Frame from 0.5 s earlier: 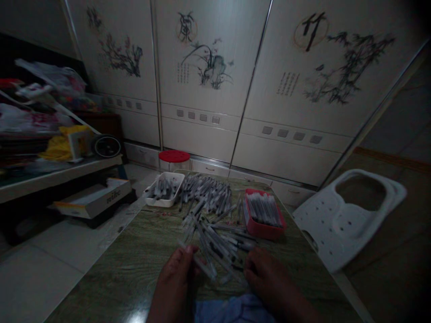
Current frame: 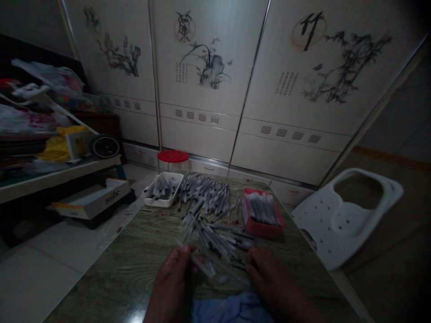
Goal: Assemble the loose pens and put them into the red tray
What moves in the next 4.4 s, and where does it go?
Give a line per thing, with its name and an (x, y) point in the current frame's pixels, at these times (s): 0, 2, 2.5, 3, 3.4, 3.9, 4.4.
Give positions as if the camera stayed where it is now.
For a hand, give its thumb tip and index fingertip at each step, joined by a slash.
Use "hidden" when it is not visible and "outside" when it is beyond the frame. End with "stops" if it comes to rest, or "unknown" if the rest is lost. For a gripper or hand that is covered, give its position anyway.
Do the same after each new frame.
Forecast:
clear pen barrel: (194, 257) hidden hidden (233, 275) (211, 269) (202, 270) (198, 261)
thin black ink refill: hidden (249, 248) (240, 250) hidden hidden hidden hidden
right hand: (252, 267)/(251, 272) (253, 251)/(252, 238) (246, 257)/(241, 247) (260, 246)/(250, 246) (269, 275)/(263, 276) (271, 280)/(264, 282) (257, 272)/(251, 273)

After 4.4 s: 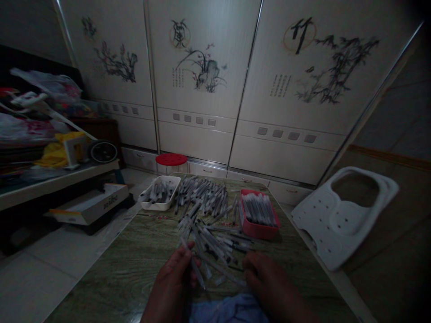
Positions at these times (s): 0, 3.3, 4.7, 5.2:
clear pen barrel: (193, 264) (231, 283) (230, 280) (233, 279)
right hand: (252, 273)/(246, 275) (237, 270)/(240, 274) (242, 267)/(236, 264) (247, 263)/(238, 263)

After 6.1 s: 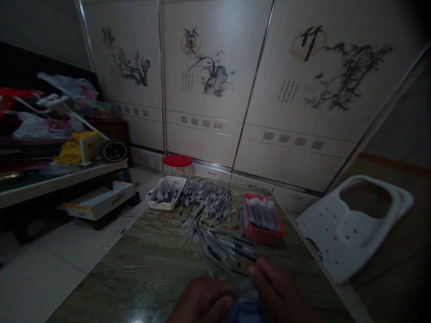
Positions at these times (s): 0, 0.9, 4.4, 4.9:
clear pen barrel: (241, 285) (237, 280) (220, 280) (221, 284)
left hand: (238, 301)/outside (230, 294)/(239, 316) (213, 261)/(217, 269) (214, 261)/(210, 279)
right hand: (248, 267)/(258, 289) (247, 273)/(239, 254) unknown

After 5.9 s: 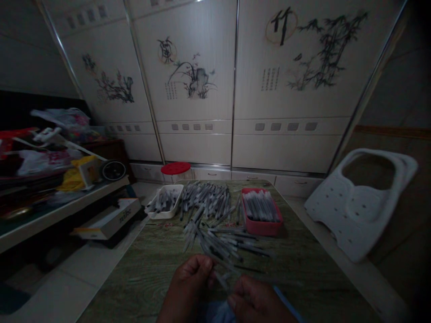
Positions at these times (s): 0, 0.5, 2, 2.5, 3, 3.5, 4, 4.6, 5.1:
clear pen barrel: (224, 284) (236, 270) (262, 271) (262, 270) (258, 270) (256, 271) (257, 271) (255, 272) (233, 269)
right hand: (226, 300)/(235, 309) (250, 277)/(254, 290) (258, 269)/(263, 283) (257, 269)/(262, 282) (250, 269)/(254, 282) (248, 268)/(251, 283) (248, 267)/(253, 281) (245, 271)/(250, 285) (234, 279)/(241, 290)

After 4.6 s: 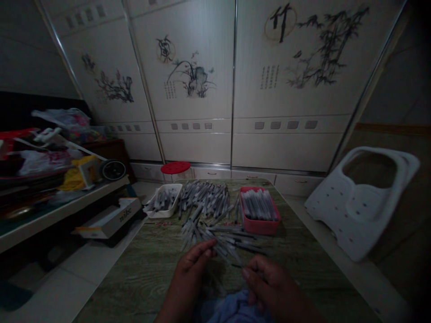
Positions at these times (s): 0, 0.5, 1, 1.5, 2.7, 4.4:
clear pen barrel: (251, 270) (228, 267) (227, 271) (227, 271) (225, 271) (224, 276)
right hand: (241, 269)/(246, 283) (230, 277)/(236, 289) (228, 280)/(236, 293) (233, 283)/(238, 293) (229, 280)/(234, 301) unknown

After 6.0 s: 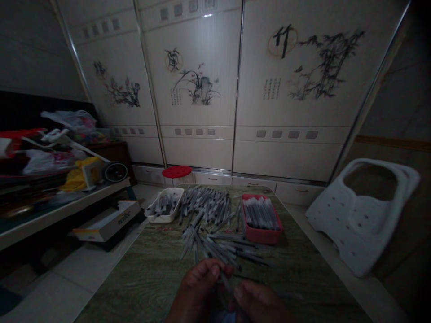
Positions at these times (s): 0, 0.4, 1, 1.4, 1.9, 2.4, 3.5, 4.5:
clear pen barrel: (227, 284) (225, 282) (223, 285) (222, 287) (221, 286) (204, 268) (189, 263) (193, 266)
left hand: (219, 269)/(225, 272) (215, 264)/(219, 267) (215, 262)/(222, 269) (210, 262)/(215, 264) (210, 262)/(216, 265) (183, 249)/(187, 249) (168, 249)/(175, 250) (176, 248)/(180, 252)

